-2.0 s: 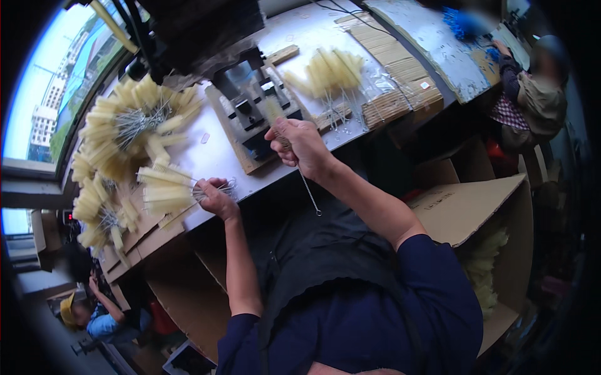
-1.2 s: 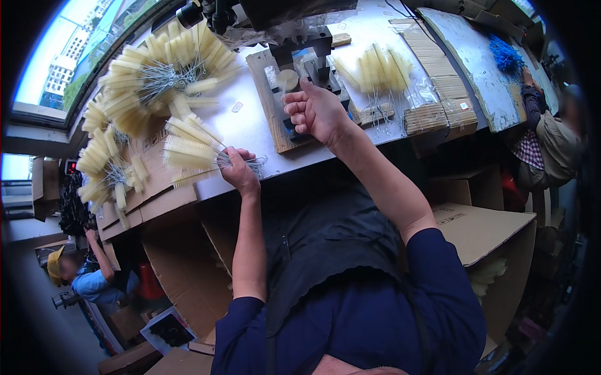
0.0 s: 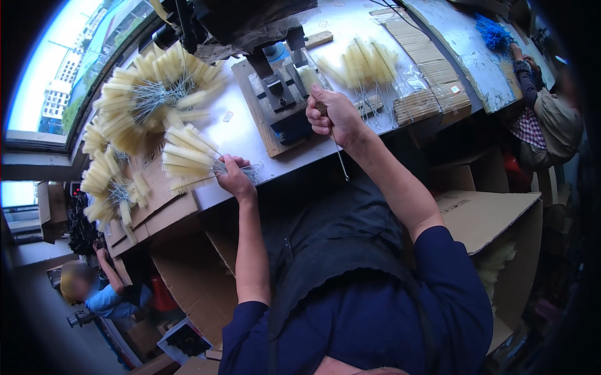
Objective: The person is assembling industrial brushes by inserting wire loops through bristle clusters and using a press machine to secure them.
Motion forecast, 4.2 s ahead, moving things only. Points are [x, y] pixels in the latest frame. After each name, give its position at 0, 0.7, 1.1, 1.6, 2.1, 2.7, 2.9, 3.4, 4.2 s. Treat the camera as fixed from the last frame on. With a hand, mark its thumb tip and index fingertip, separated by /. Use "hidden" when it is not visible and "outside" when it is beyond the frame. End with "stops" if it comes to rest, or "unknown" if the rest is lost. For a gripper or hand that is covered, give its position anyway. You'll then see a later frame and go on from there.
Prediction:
bunch of yellow wire brushes: [198, 159] [197, 159] [198, 156] [217, 161] [259, 165] [222, 184] [212, 171] [202, 154] [201, 152]
yellow brush with wire loop: [319, 103] [318, 102] [320, 101] [361, 68] hidden hidden hidden hidden hidden
yellow brush with wire loop: hidden hidden hidden hidden [281, 144] [287, 108] [265, 82] [268, 117] [317, 101]
left hand: [226, 157]/[230, 158] [227, 157]/[232, 159] [225, 156]/[230, 158] [248, 161]/[247, 160] [300, 175]/[301, 177] [252, 174]/[257, 176] [241, 166]/[247, 168] [231, 155]/[241, 158] [232, 155]/[240, 157]
right hand: [315, 85]/[314, 103] [316, 81]/[319, 99] [315, 80]/[317, 97] [350, 55]/[357, 61] [275, 129]/[272, 136] [280, 82]/[272, 96] [290, 79]/[270, 102] [263, 103]/[260, 116] [312, 87]/[310, 100]

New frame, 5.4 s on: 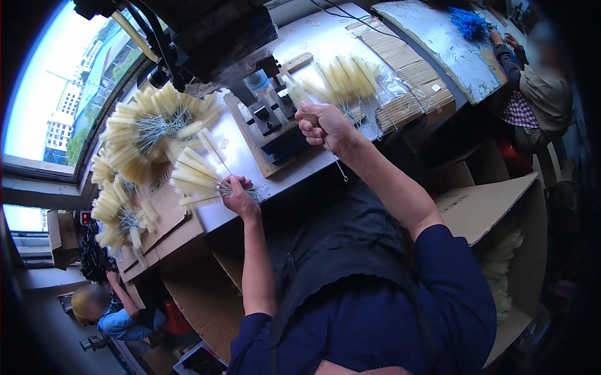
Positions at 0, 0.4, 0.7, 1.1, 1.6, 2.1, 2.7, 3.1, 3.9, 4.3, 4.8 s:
bunch of yellow wire brushes: [204, 179] [210, 187] [242, 175] [209, 201] [194, 187] [193, 191] [235, 171] [249, 175] [220, 196] [205, 175] [206, 172]
yellow brush with wire loop: hidden hidden [269, 149] [303, 127] [275, 139] [157, 173] hidden hidden hidden hidden hidden
yellow brush with wire loop: hidden hidden hidden hidden hidden hidden hidden [262, 153] [281, 139] [258, 109] [264, 131]
left hand: [231, 178]/[235, 178] [242, 186]/[246, 186] [279, 183]/[284, 186] [245, 194]/[250, 191] [221, 180]/[226, 180] [221, 182]/[226, 182] [262, 181]/[265, 179] [273, 190]/[284, 187] [253, 196]/[256, 194] [233, 173]/[238, 172] [236, 173]/[241, 174]
right hand: [303, 104]/[299, 117] [308, 91]/[321, 76] [259, 151]/[266, 149] [299, 113]/[288, 131] [268, 122]/[266, 142] [275, 120]/[271, 137] [272, 147]/[272, 157] [259, 164]/[260, 165] [278, 134]/[278, 145] [284, 101]/[264, 131] [258, 124]/[258, 137]

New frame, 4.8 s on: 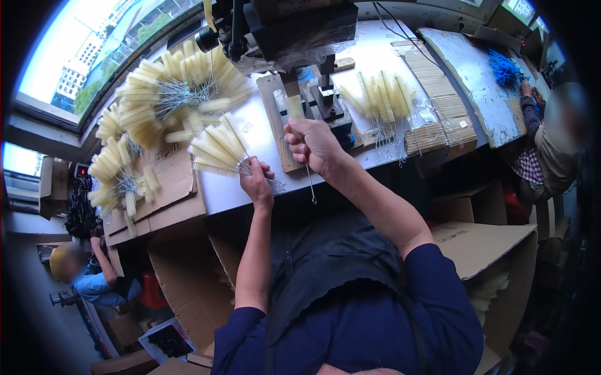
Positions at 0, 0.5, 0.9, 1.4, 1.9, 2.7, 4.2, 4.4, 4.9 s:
yellow brush with wire loop: [298, 125] [313, 136] [342, 126] [341, 125] [338, 121] [370, 113] hidden hidden hidden
yellow brush with wire loop: hidden hidden hidden hidden hidden hidden [310, 130] [297, 104] [292, 126]
right hand: [294, 117]/[291, 129] [309, 125]/[311, 142] [338, 116]/[339, 132] [336, 111]/[337, 126] [334, 111]/[335, 126] [363, 101]/[364, 112] [305, 106]/[295, 126] [310, 98]/[293, 121] [287, 111]/[279, 125]

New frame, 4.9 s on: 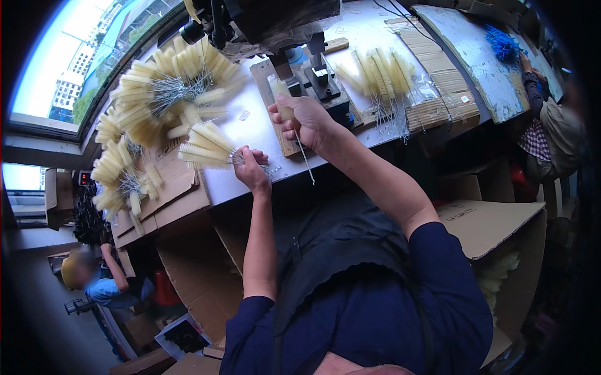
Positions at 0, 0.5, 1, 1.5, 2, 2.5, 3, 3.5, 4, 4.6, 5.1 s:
bunch of yellow wire brushes: [212, 148] [213, 151] [226, 143] [226, 122] [229, 124] [285, 134] [329, 134] [383, 126] [257, 164] [212, 150] [216, 147]
yellow brush with wire loop: [286, 111] [330, 108] [344, 96] [364, 90] [390, 70] hidden hidden hidden hidden hidden hidden
yellow brush with wire loop: hidden hidden hidden hidden hidden hidden [360, 126] [459, 127] [411, 126] [305, 112] [288, 101]
left hand: [244, 150]/[248, 148] [244, 152]/[247, 149] [252, 144]/[259, 145] [255, 136]/[262, 135] [254, 135]/[262, 140] [297, 157]/[299, 158] [353, 171]/[349, 170] [394, 162]/[398, 161] [298, 175]/[304, 172] [238, 154]/[244, 152] [241, 152]/[247, 151]
right hand: [280, 96]/[273, 110] [327, 91]/[321, 107] [334, 79]/[336, 90] [345, 66]/[346, 77] [372, 55]/[381, 52] [294, 135]/[295, 127] [352, 134]/[357, 130] [467, 122]/[451, 116] [421, 108]/[402, 111] [301, 96]/[295, 110] [295, 79]/[280, 102]

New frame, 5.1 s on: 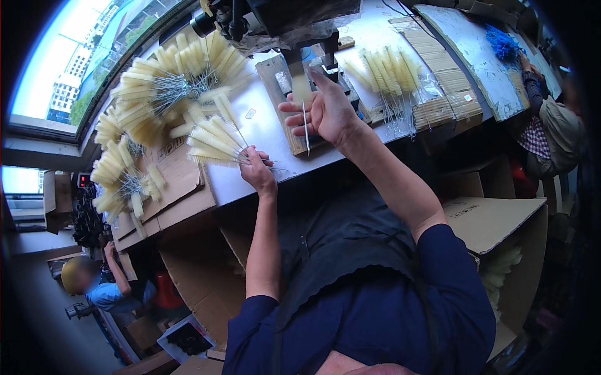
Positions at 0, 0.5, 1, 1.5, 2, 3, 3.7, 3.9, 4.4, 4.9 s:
bunch of yellow wire brushes: [224, 143] [223, 142] [221, 146] [217, 151] [219, 145] [218, 146] [222, 145] [220, 143] [240, 152] [263, 171]
yellow brush with wire loop: [301, 97] [247, 128] [246, 124] [294, 135] [349, 102] [351, 95] [352, 99] [363, 97] hidden hidden
yellow brush with wire loop: hidden hidden hidden hidden hidden hidden [244, 114] [243, 115] [273, 110] [315, 114]
left hand: [250, 149]/[256, 147] [251, 148]/[257, 147] [250, 149]/[261, 151] [244, 153]/[250, 149] [246, 149]/[252, 147] [247, 150]/[252, 147] [248, 150]/[253, 148] [249, 149]/[251, 147] [277, 156]/[276, 151] [302, 180]/[303, 173]
right hand: [310, 74]/[293, 97] [273, 120]/[271, 130] [244, 127]/[249, 111] [290, 121]/[290, 139] [346, 87]/[345, 105] [343, 85]/[347, 103] [348, 95]/[349, 109] [357, 87]/[355, 101] [349, 85]/[358, 80] [312, 104]/[307, 121]

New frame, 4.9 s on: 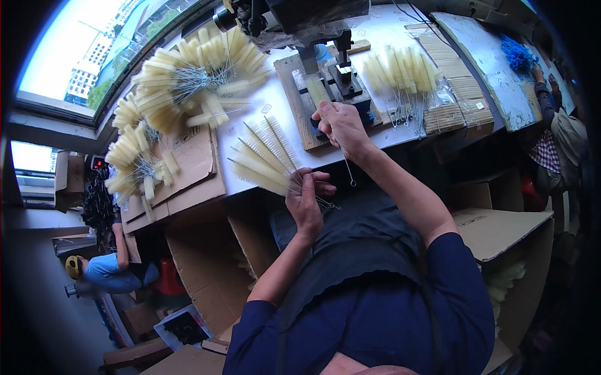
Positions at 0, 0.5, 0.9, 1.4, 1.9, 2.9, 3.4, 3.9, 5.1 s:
bunch of yellow wire brushes: [272, 164] [239, 142] [238, 137] [240, 135] [240, 133] [239, 133] [240, 130] [285, 127] [225, 149]
yellow brush with wire loop: [326, 112] [326, 108] [325, 95] [332, 109] [357, 99] [356, 102] [367, 100] hidden hidden
yellow brush with wire loop: hidden hidden hidden hidden hidden hidden hidden [302, 117] [308, 79]
left hand: [309, 175]/[312, 169] [269, 147]/[271, 143] [263, 142]/[267, 138] [266, 141]/[269, 138] [267, 140]/[271, 137] [265, 141]/[269, 139] [263, 141]/[270, 138] [305, 148]/[316, 144] [252, 149]/[261, 146]
right hand: [323, 103]/[318, 119] [323, 90]/[316, 108] [333, 69]/[311, 97] [330, 97]/[324, 114] [357, 83]/[352, 98] [357, 86]/[353, 97] [369, 86]/[363, 100] [344, 100]/[346, 98] [331, 75]/[306, 101]

